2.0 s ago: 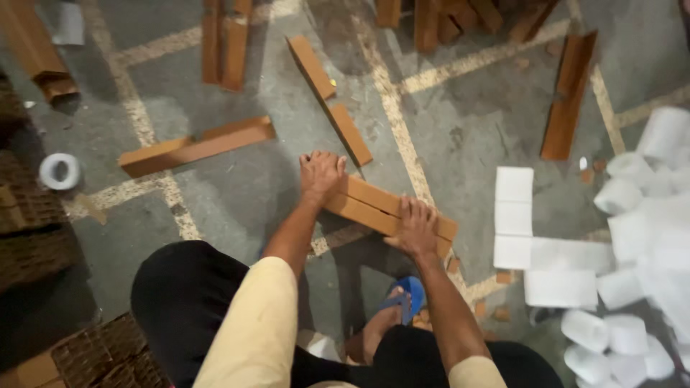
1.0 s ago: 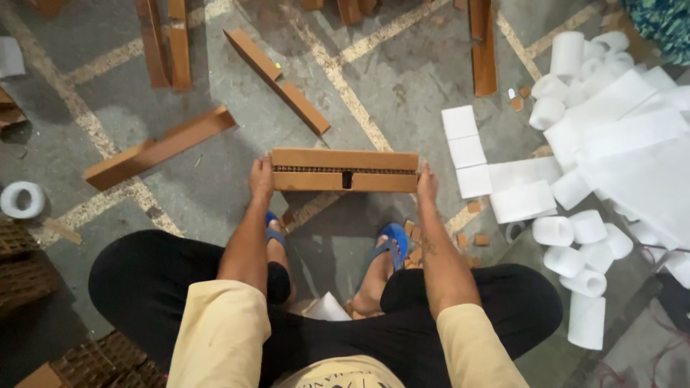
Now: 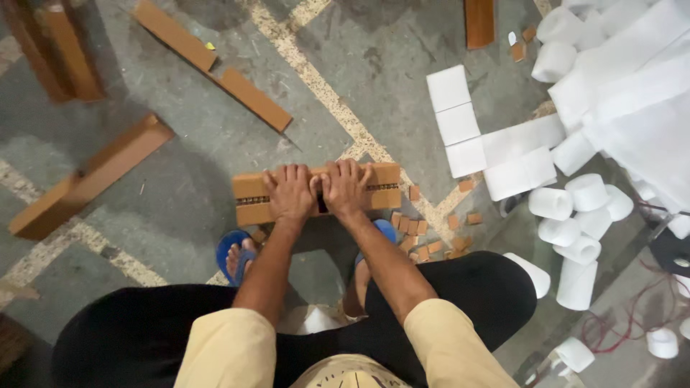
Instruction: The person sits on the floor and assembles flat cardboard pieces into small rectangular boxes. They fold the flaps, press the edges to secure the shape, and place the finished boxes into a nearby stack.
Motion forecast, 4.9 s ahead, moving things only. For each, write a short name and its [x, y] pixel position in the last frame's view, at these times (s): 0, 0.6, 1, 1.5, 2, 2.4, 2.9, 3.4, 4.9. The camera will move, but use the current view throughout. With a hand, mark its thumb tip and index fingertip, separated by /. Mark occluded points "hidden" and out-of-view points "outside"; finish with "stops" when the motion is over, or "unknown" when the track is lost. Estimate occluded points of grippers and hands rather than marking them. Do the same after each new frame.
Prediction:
brown cardboard box with edge strips: [317, 192] [317, 195] [321, 190] [336, 175] [360, 175] [349, 169] [345, 166] [324, 155] [317, 154]
left hand: [319, 174]/[304, 167] [269, 186]/[257, 175] [314, 181]/[297, 162] [346, 167]/[331, 160] [323, 159]/[309, 154] [250, 157]/[256, 166] [270, 154]/[248, 144] [325, 121]/[317, 114] [246, 126]/[223, 119]
right hand: [322, 173]/[328, 162] [364, 178]/[375, 160] [333, 175]/[346, 154] [344, 163]/[353, 142] [438, 168]/[425, 167] [444, 150]/[430, 162] [423, 150]/[438, 142] [330, 118]/[337, 99] [359, 130]/[373, 106]

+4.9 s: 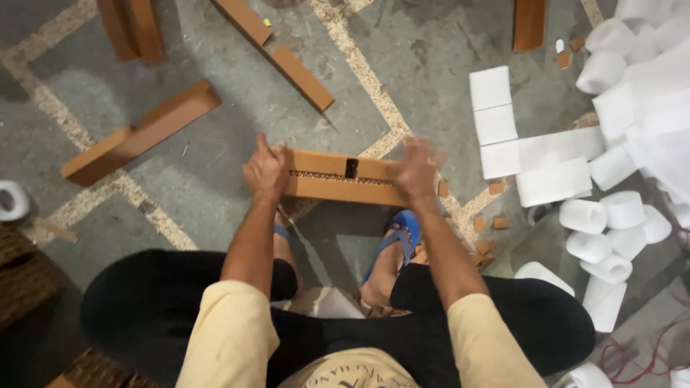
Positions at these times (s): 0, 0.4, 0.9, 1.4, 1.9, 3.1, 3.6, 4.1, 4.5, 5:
brown cardboard box with edge strips: [345, 178] [363, 200] [373, 205] [371, 211] [402, 237] outside outside outside outside outside
left hand: [282, 144]/[262, 134] [278, 145]/[276, 154] [308, 162]/[295, 149] [350, 215]/[352, 164] [352, 220]/[362, 170] outside outside outside outside outside/[119, 353]
right hand: [388, 161]/[405, 139] [451, 169]/[445, 165] [441, 174]/[461, 168] [349, 182]/[364, 155] [492, 173]/[514, 156] unknown

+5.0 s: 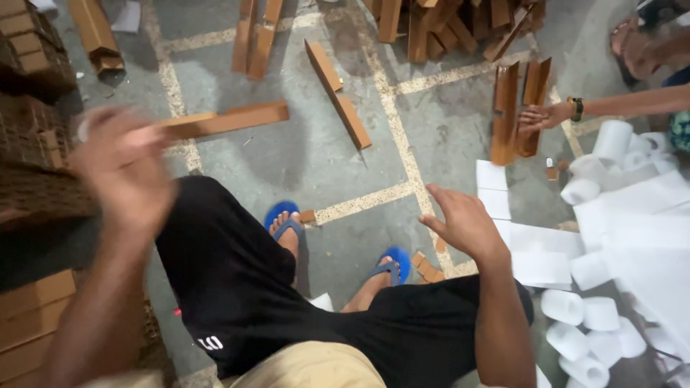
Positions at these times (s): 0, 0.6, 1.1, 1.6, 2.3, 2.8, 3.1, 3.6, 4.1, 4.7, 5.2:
yellowish notched cardboard block: hidden hidden hidden hidden [303, 107] [366, 178] [363, 178] [348, 202] [345, 211] [362, 198] [382, 193]
brown notched cardboard angle strip: [505, 113] [505, 113] [505, 113] [505, 113] [505, 113] [505, 113] [505, 113] [505, 113] [523, 101] [455, 116] [397, 74]
left hand: [142, 133]/[165, 140] outside outside outside [392, 171]/[432, 124] [382, 221]/[405, 197] [363, 180]/[382, 146] [365, 185]/[382, 156] [363, 189]/[379, 160] [366, 191]/[378, 156] [388, 164]/[397, 150]

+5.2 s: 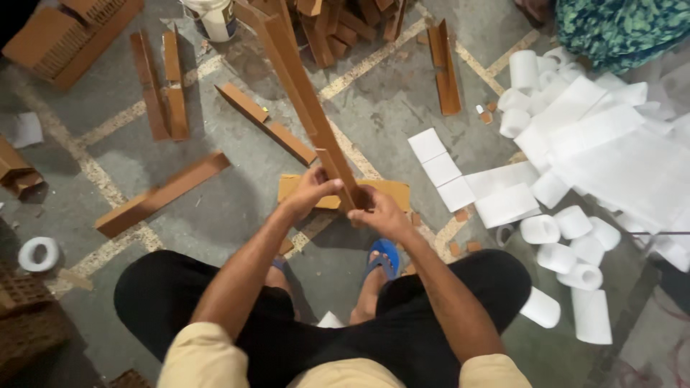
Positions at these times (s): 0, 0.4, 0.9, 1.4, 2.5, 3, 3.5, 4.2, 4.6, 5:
brown notched cardboard angle strip: [307, 108] [300, 136] [292, 96] [344, 162] hidden hidden [379, 166] [391, 177] [355, 148] [337, 142]
left hand: [337, 183]/[341, 166] [328, 192]/[330, 178] [333, 184]/[335, 180] [351, 227]/[351, 212] unknown
right hand: [348, 215]/[350, 190] [333, 220]/[335, 203] [336, 220]/[336, 211] [353, 219]/[378, 169] [360, 228]/[372, 197] [372, 231]/[380, 205] [383, 208]/[370, 193] [392, 193]/[408, 166] [415, 211]/[400, 168] [362, 261]/[366, 198]

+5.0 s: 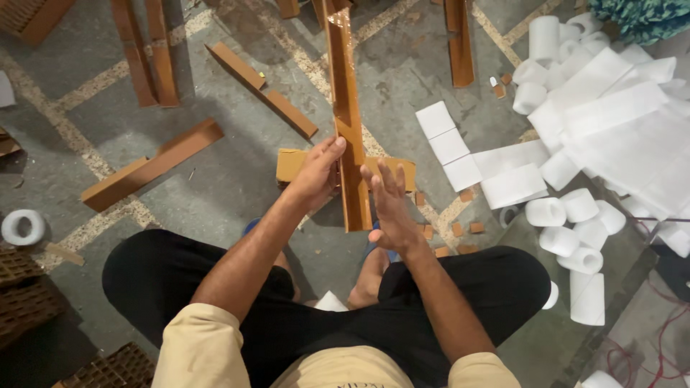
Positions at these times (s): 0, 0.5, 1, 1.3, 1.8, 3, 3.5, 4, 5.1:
yellowish notched cardboard block: [345, 171] [345, 171] [345, 171] [345, 171] [337, 189] [335, 194] [334, 192] [341, 202] [338, 203]
brown notched cardboard angle strip: [347, 113] [363, 110] [388, 110] [344, 116] [332, 145] [337, 153] [334, 154] [337, 159] [334, 160]
left hand: [341, 139]/[355, 141] [345, 162]/[358, 152] [342, 149]/[354, 132] [275, 115]/[261, 106] [332, 186]/[332, 136] [323, 180]/[336, 146] [327, 177]/[339, 147] [276, 139]/[261, 143] [324, 181]/[319, 145]
right hand: [369, 236]/[375, 172] [390, 191]/[365, 174] [384, 187]/[386, 162] [394, 155]/[396, 132] [375, 163]/[369, 140] [356, 190]/[359, 155] [399, 146]/[409, 152] [396, 149]/[401, 157] [398, 148]/[409, 152]

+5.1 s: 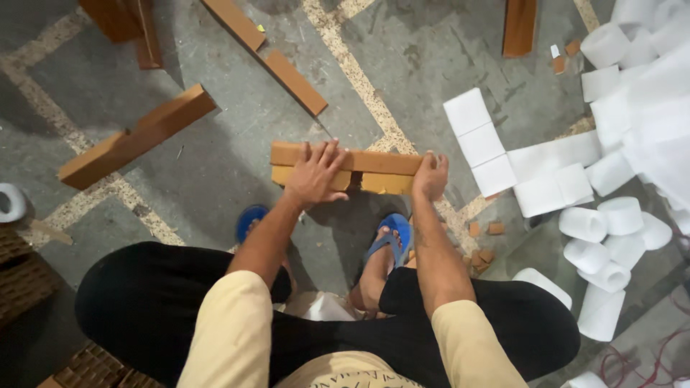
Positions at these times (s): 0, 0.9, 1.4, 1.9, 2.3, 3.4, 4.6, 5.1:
left hand: [338, 189]/[336, 145] [329, 194]/[344, 152] [330, 197]/[346, 154] [330, 188]/[343, 147] [329, 189]/[342, 150] [375, 138]/[353, 127] [339, 196]/[347, 149] [336, 190]/[358, 155]
right hand: [429, 150]/[441, 153] [352, 132]/[365, 111] [389, 148]/[403, 128] [404, 147]/[421, 126] [356, 194]/[374, 144] [371, 192]/[379, 153] [376, 199]/[380, 153] [349, 204]/[350, 181]

